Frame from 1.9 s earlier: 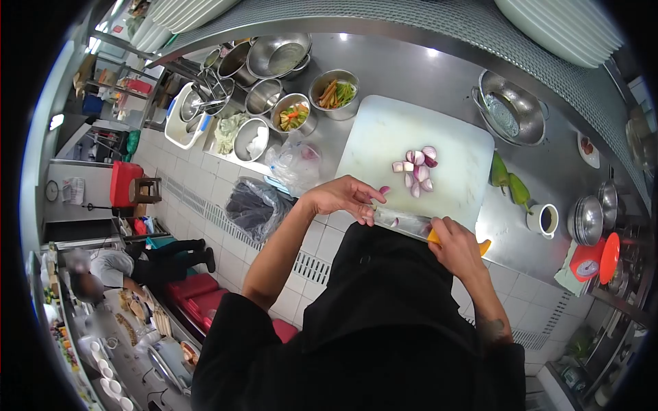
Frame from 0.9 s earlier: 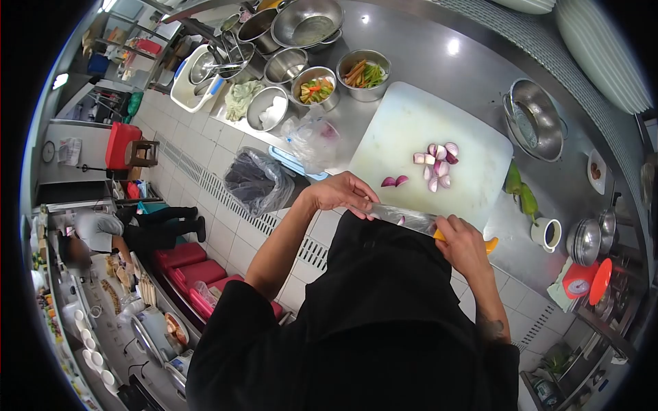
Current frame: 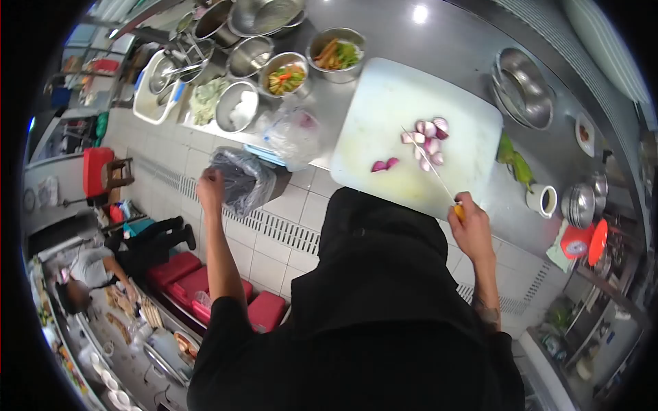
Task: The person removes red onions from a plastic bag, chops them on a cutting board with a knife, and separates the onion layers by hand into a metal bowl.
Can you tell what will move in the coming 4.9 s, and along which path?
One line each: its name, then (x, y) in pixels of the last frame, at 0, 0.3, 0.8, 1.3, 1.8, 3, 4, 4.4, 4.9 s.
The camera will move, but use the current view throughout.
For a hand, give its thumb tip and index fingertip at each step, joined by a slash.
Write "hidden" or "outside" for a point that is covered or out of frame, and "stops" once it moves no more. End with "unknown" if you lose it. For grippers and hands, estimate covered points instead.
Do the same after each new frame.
yellow-handled kitchen knife: (442, 185) (423, 191) (421, 199) (415, 190) (411, 197) (441, 193) (434, 182) (419, 185) (417, 187)
red onion chunk: hidden hidden hidden hidden hidden hidden (415, 141) (374, 168) (376, 169)
left hand: (219, 171)/(213, 168) (367, 178)/(365, 166) (388, 171)/(392, 163) (383, 174)/(385, 166) (378, 172)/(379, 164) (426, 169)/(413, 126) (414, 154)/(412, 134) (382, 167)/(367, 163) (381, 167)/(367, 165)
right hand: (454, 210)/(459, 202) (431, 215)/(437, 212) (430, 221)/(438, 219) (425, 211)/(430, 209) (423, 221)/(430, 220) (442, 212)/(459, 199) (437, 199)/(438, 190) (440, 214)/(431, 187) (439, 212)/(427, 187)

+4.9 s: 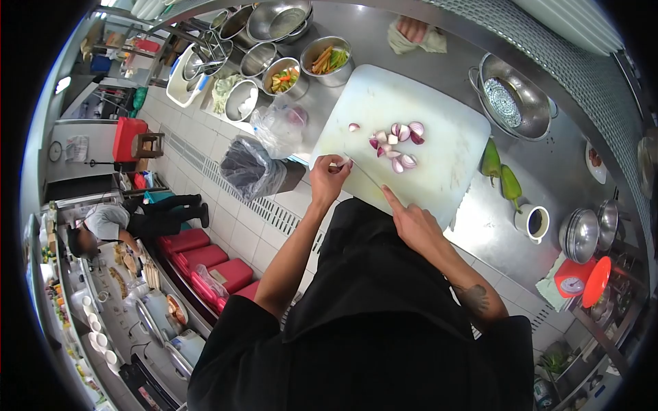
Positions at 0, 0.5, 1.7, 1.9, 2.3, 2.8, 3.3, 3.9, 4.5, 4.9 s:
yellow-handled kitchen knife: (376, 184) (375, 170) (388, 174) (388, 177) (379, 180) (370, 184) (367, 184) (369, 182) (367, 178) (399, 182)
red onion chunk: (342, 164) (341, 165) (334, 169) (334, 169) (341, 159) (337, 160) (336, 160) (342, 162) (342, 162) (351, 154)
left hand: (350, 164)/(339, 161) (348, 167)/(336, 161) (212, 167)/(210, 164) (250, 163)/(247, 154) (345, 164)/(341, 157) (339, 169)/(340, 156) (339, 167)/(339, 155) (342, 172)/(340, 163) (343, 169)/(342, 163) (352, 162)/(350, 147)
right hand: (397, 213)/(386, 186) (394, 203)/(385, 176) (384, 206)/(385, 177) (381, 204)/(386, 176) (370, 202)/(376, 174) (365, 208)/(365, 178) (364, 213)/(362, 181) (368, 208)/(364, 177) (374, 207)/(367, 178) (394, 205)/(395, 174)

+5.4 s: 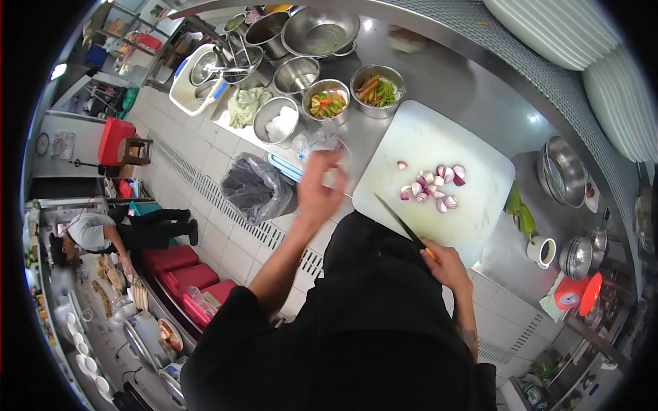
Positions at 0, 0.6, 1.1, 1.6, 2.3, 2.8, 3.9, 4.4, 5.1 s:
yellow-handled kitchen knife: (409, 232) (441, 211) (486, 202) stops
clear plastic bag: (319, 148) (342, 148) (346, 151) (405, 188) (291, 203) (440, 275) (531, 405) (568, 362) hidden
red onion: (340, 147) (341, 146) (335, 157) (310, 200) (277, 209) (418, 250) (552, 376) (577, 367) (588, 372)
left hand: (342, 172)/(340, 156) (340, 151)/(345, 139) (338, 170)/(345, 155) (329, 208)/(320, 195) (286, 209)/(285, 201) (423, 277)/(438, 256) (551, 380)/(551, 378) (576, 369)/(578, 366) (589, 373)/(590, 367)
right hand: (424, 251)/(424, 237) (448, 240)/(452, 227) (472, 229)/(486, 219) (428, 208)/(430, 187) (342, 245)/(344, 202) (438, 288)/(452, 272) (528, 405)/(529, 408) (566, 362)/(566, 364) (561, 350)/(560, 349)

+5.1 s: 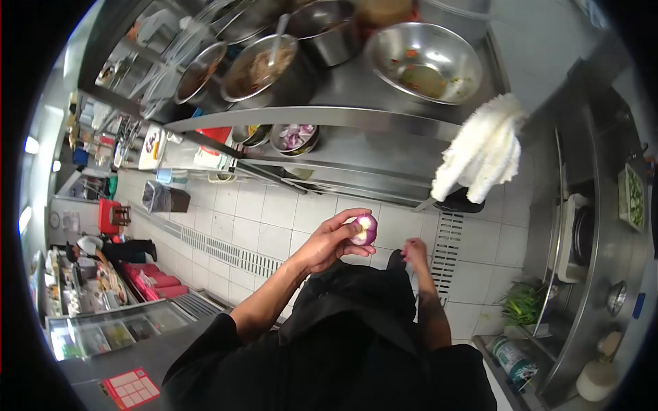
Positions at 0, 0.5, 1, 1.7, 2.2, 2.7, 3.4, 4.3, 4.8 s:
yellow-handled kitchen knife: (158, 140) (158, 140) (158, 140) (158, 140) (158, 135) (161, 140) (146, 166) (148, 163) (144, 161)
red onion: (362, 229) (198, 253) (168, 242) (135, 171) (143, 159) (146, 159) (146, 162) (145, 164) (134, 160)
small red onion bulb: hidden hidden hidden (121, 163) (141, 133) stops
left hand: (358, 228)/(370, 216) (170, 267)/(181, 240) (158, 245)/(151, 235) (129, 172)/(126, 166) (136, 156)/(139, 154) (141, 158)/(140, 153) (141, 162)/(141, 156) (139, 165)/(139, 159) (129, 156)/(127, 149)
right hand: (406, 240)/(405, 241) (300, 246)/(302, 245) (156, 237)/(158, 234) (126, 165)/(126, 162) (148, 144)/(150, 137) (150, 145)/(153, 141) (140, 169)/(142, 167) (142, 167)/(144, 165) (138, 164)/(137, 158)

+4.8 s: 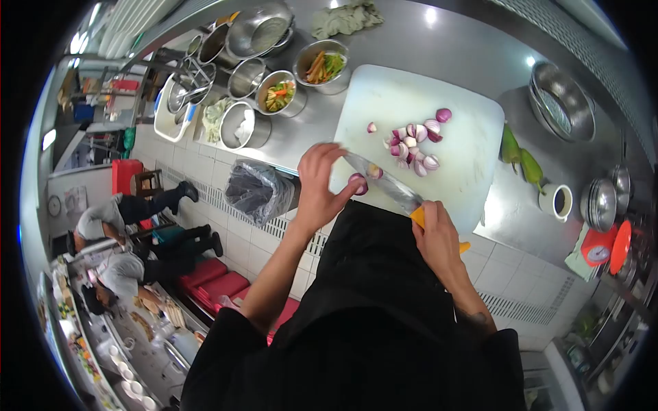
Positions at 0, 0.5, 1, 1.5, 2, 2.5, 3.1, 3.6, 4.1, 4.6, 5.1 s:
yellow-handled kitchen knife: (405, 197) (385, 224) (427, 206) (397, 201) (395, 204) (393, 193) (398, 199) (394, 203) (392, 204) (392, 193) (388, 202)
left hand: (354, 178)/(342, 152) (324, 179)/(326, 172) (277, 179)/(275, 181) (365, 187)/(359, 174) (365, 186)/(361, 175) (358, 187)/(350, 172) (353, 171)/(349, 167) (356, 185)/(355, 175) (356, 182)/(354, 173) (356, 182)/(356, 173) (382, 157)/(372, 139)
right hand: (417, 224)/(424, 207) (406, 243)/(401, 226) (431, 231)/(438, 223) (408, 231)/(414, 221) (409, 231)/(412, 223) (400, 209)/(405, 203) (408, 219)/(414, 214) (408, 226)/(413, 222) (411, 231)/(412, 226) (404, 216)/(409, 210) (399, 221)/(401, 213)

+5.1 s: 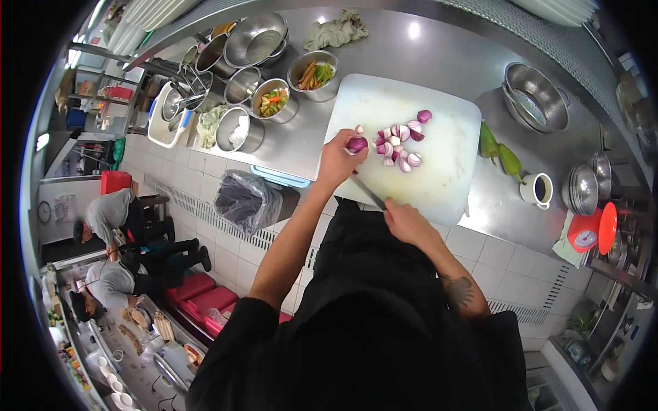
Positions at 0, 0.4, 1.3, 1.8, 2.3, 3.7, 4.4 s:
yellow-handled kitchen knife: (375, 199) (381, 190) (382, 186) (362, 207) (390, 187) (382, 186) (380, 196)
small red onion bulb: (424, 116) (424, 116) (424, 116) (424, 116) (375, 144) (354, 175) (352, 173)
red onion half: (357, 145) (349, 171) (348, 176) hidden hidden hidden hidden
left hand: (369, 152)/(359, 137) (350, 178)/(342, 167) (350, 182)/(346, 171) (420, 123)/(415, 110) (385, 149)/(377, 138) (355, 181)/(354, 168) (353, 175)/(349, 171)
right hand: (387, 215)/(388, 207) (395, 214)/(400, 209) (393, 205)/(398, 201) (372, 219)/(374, 214) (397, 202)/(399, 202) (395, 207)/(398, 202) (395, 217)/(398, 211)

